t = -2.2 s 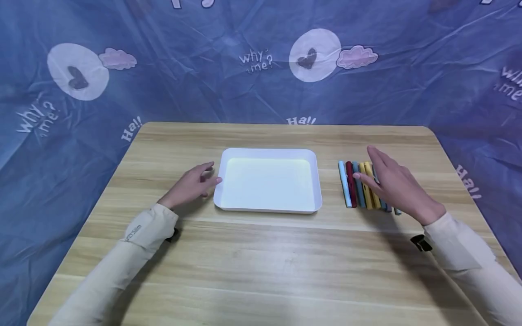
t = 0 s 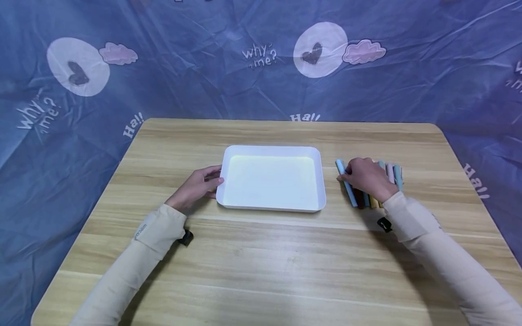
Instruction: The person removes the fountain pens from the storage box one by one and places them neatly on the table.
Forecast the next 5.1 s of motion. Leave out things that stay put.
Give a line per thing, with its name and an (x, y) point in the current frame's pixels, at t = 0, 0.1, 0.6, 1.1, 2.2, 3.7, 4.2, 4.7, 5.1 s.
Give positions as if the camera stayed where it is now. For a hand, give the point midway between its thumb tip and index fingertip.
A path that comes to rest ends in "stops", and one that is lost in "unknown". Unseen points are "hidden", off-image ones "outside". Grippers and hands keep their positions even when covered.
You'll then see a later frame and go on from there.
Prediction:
light blue fountain pen: (347, 183) (346, 183) (343, 182) (341, 183) (318, 154) (244, 166) (236, 172) (231, 176) (231, 176)
right hand: (354, 181) (353, 182) (348, 183) (345, 183) (321, 151) (246, 164) (237, 170) (232, 173) (233, 173)

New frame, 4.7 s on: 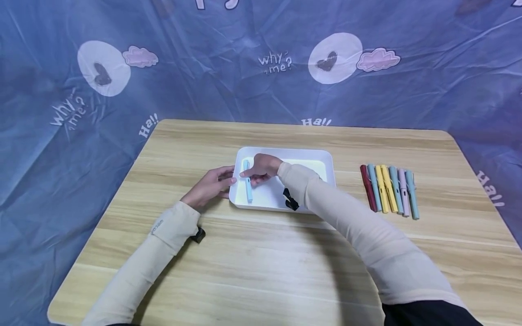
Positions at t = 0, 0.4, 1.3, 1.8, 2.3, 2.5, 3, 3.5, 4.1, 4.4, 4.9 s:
right hand: (249, 178) (250, 178) (256, 171) (267, 164) (285, 153) (298, 151) (340, 143) (366, 148) (381, 171) (381, 176) (375, 182)

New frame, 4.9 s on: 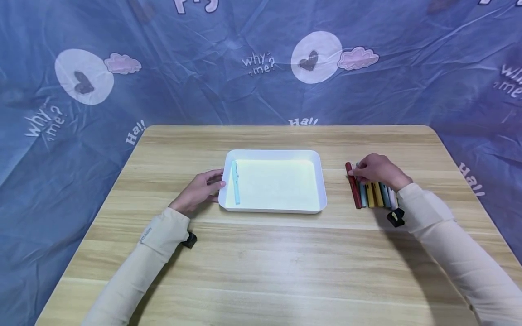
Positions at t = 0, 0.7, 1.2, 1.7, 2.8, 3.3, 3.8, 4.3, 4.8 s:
red fountain pen: (353, 185) (353, 185) (351, 185) (347, 184) (336, 160) (310, 152) (287, 153) (267, 161) (254, 173)
right hand: (360, 177) (357, 181) (354, 181) (351, 180) (344, 153) (316, 144) (291, 146) (272, 154) (258, 167)

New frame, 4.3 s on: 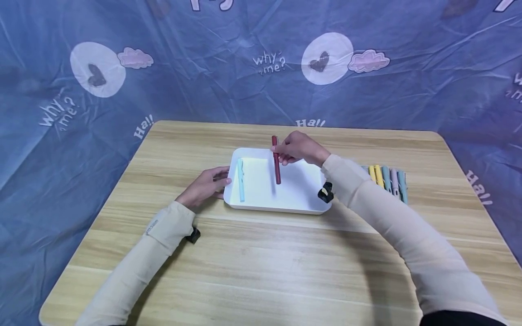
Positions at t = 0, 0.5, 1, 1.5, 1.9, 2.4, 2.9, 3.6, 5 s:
red fountain pen: (276, 160) (262, 172) (255, 177) (251, 180) stops
right hand: (280, 154) (265, 166) (257, 172) (252, 175) (251, 175) (252, 174) (253, 172) (261, 164) (332, 145)

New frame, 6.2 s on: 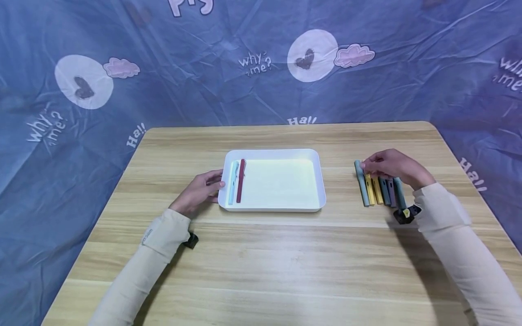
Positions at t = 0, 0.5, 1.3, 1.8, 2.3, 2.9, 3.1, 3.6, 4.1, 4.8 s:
gray-teal fountain pen: (362, 184) (361, 183) (353, 182) (349, 181) (346, 174) (344, 160) (341, 155) (331, 145) (315, 141) (292, 145)
right hand: (370, 165) (367, 172) (356, 178) (353, 178) (352, 170) (350, 154) (348, 149) (337, 138) (322, 134) (298, 139)

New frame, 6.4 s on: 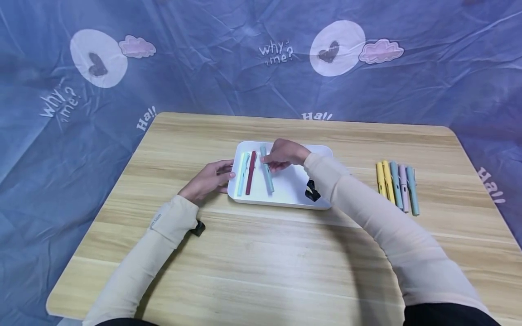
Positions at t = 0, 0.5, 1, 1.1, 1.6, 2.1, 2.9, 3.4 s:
right hand: (269, 164) (266, 171) (264, 171) (264, 171) (262, 170) (263, 170) (270, 162) (281, 147)

